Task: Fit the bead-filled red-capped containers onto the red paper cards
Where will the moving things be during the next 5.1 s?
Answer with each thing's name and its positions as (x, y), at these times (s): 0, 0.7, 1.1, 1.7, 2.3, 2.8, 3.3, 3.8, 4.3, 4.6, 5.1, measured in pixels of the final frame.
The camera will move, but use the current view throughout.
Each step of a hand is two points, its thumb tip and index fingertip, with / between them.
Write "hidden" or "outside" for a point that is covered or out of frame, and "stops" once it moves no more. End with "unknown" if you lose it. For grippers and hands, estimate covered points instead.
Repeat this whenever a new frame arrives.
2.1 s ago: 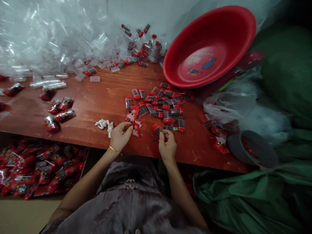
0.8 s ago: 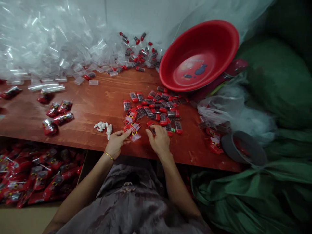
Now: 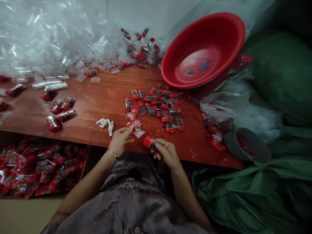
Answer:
red-capped bead container: (151, 144) (146, 139) (152, 140) (147, 140) (148, 136) (149, 134) (150, 135) (147, 132) (144, 127) (143, 126) (97, 109)
red printed card sleeve: (136, 129) (137, 129) (136, 129) (137, 128) (140, 125) (141, 124) (142, 127) (139, 124) (142, 123) (142, 124) (96, 107)
left hand: (135, 126)/(133, 130) (138, 128)/(136, 130) (137, 125)/(134, 131) (144, 130)/(140, 129) (145, 130)/(141, 130) (144, 128)/(143, 133) (148, 132)/(146, 132) (146, 127)/(145, 127) (148, 128)/(152, 132) (150, 128)/(149, 133) (101, 106)/(104, 111)
right hand: (154, 143)/(150, 144) (150, 139)/(146, 143) (157, 147)/(151, 137) (150, 145)/(147, 134) (148, 141)/(150, 130) (150, 140)/(152, 129) (150, 138)/(151, 128) (147, 137)/(149, 129) (148, 135)/(145, 139) (144, 132)/(146, 142) (162, 126)/(167, 123)

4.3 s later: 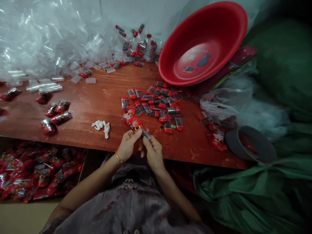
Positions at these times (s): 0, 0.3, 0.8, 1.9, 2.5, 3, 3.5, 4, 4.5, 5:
red-capped bead container: (139, 129) (138, 128) (91, 111) hidden hidden hidden hidden hidden hidden hidden
red printed card sleeve: (136, 125) (137, 126) (91, 110) (74, 108) stops
red-capped bead container: hidden hidden hidden hidden (168, 130) (157, 125) (154, 138) (143, 141) (143, 134) (139, 131)
red printed card sleeve: hidden hidden (132, 122) (141, 118) (140, 127) (140, 126) (133, 127) (132, 128) (133, 126) (131, 121)
left hand: (143, 130)/(147, 134) (144, 131)/(145, 136) (95, 108)/(98, 113) (140, 120)/(139, 126) (145, 125)/(139, 127) (139, 123)/(138, 125) (133, 125)/(132, 127) (137, 128)/(134, 131) (143, 131)/(137, 130) (140, 125)/(139, 127)
right hand: (143, 137)/(141, 142) (140, 135)/(142, 144) (159, 127)/(164, 123) (142, 124)/(138, 125) (148, 131)/(143, 131) (162, 128)/(159, 123) (159, 141)/(153, 141) (149, 144)/(148, 148) (148, 137)/(146, 141) (141, 137)/(139, 138)

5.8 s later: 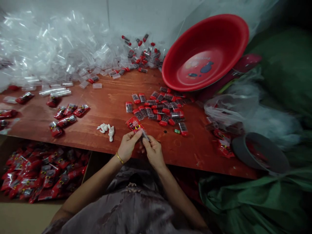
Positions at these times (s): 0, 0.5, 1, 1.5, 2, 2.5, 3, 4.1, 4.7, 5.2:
red-capped bead container: (138, 129) (135, 129) (114, 123) hidden hidden hidden hidden hidden hidden hidden
red printed card sleeve: (135, 125) (134, 127) (114, 122) (75, 124) stops
red printed card sleeve: hidden hidden hidden (135, 128) (135, 128) (135, 128) (135, 128) (139, 122) (138, 127) (145, 128)
left hand: (142, 131)/(144, 136) (145, 133)/(149, 136) (121, 123)/(127, 125) (105, 123)/(103, 121) (108, 128)/(103, 122) (109, 129)/(109, 125) (135, 127)/(135, 126) (140, 127)/(139, 129) (136, 118)/(131, 110) (148, 124)/(145, 125)
right hand: (143, 139)/(141, 142) (139, 141)/(138, 146) (140, 136)/(142, 137) (157, 125)/(161, 118) (159, 134)/(160, 121) (159, 130)/(161, 125) (160, 129)/(162, 124) (145, 126)/(142, 131) (154, 122)/(150, 129) (157, 129)/(151, 129)

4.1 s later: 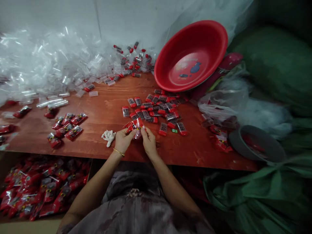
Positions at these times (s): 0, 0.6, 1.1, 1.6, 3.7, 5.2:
red-capped bead container: (163, 129) (163, 129) (163, 129) (160, 131) (160, 131) (161, 138)
red printed card sleeve: (136, 125) (135, 131) (142, 131) (140, 132) (148, 146) (139, 139)
left hand: (138, 130)/(137, 132) (133, 122)/(127, 114) (145, 127)/(141, 128) (141, 126)/(140, 130) (150, 150)/(145, 153) (138, 135)/(138, 140)
right hand: (142, 129)/(139, 134) (150, 123)/(147, 131) (154, 130)/(148, 131) (162, 136)/(160, 135) (156, 144)/(156, 133) (159, 143)/(161, 137)

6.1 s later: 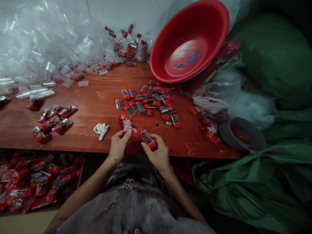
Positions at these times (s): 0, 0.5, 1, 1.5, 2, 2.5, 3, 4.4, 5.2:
red-capped bead container: (149, 139) (145, 140) (146, 140) (148, 135) (148, 135) (153, 132) (156, 136) (148, 139) (146, 137)
red printed card sleeve: (134, 131) (132, 132) (131, 133) (134, 137) (135, 136) (138, 130) (136, 130) (138, 129) (143, 134)
left hand: (132, 130)/(132, 131) (136, 132)/(135, 132) (140, 132)/(137, 133) (146, 142)/(142, 143) (143, 141)/(141, 144) (139, 131)/(135, 135) (137, 129)/(136, 132) (138, 129)/(134, 134) (144, 135)/(144, 139)
right hand: (144, 143)/(149, 136) (142, 145)/(146, 137) (142, 144)/(144, 137) (145, 135)/(147, 134) (142, 137)/(147, 135) (148, 130)/(151, 131) (161, 135)/(157, 135) (150, 139)/(147, 138) (144, 144)/(144, 133)

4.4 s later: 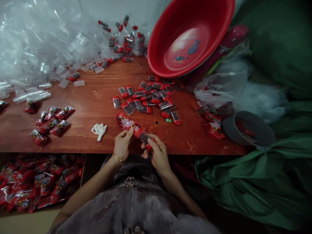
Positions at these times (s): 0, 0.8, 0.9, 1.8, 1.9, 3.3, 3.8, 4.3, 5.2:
red-capped bead container: (145, 139) (143, 137) (143, 138) (138, 137) (138, 136) hidden hidden hidden hidden
red printed card sleeve: (136, 129) (140, 134) (140, 135) (135, 134) (134, 134) (63, 117) stops
red-capped bead container: hidden hidden hidden hidden hidden hidden hidden (137, 116) (143, 122)
left hand: (135, 128)/(132, 134) (141, 135)/(142, 139) (141, 135)/(142, 141) (142, 140)/(145, 145) (142, 141)/(146, 147) (102, 124)/(103, 119) (121, 122)/(122, 119) (122, 127)/(122, 123) (118, 124)/(119, 128)
right hand: (148, 138)/(145, 138) (141, 144)/(142, 133) (140, 145)/(141, 132) (142, 141)/(143, 142) (143, 141)/(143, 143) (137, 118)/(134, 112) (138, 122)/(137, 118) (129, 123)/(128, 130) (141, 124)/(140, 121)

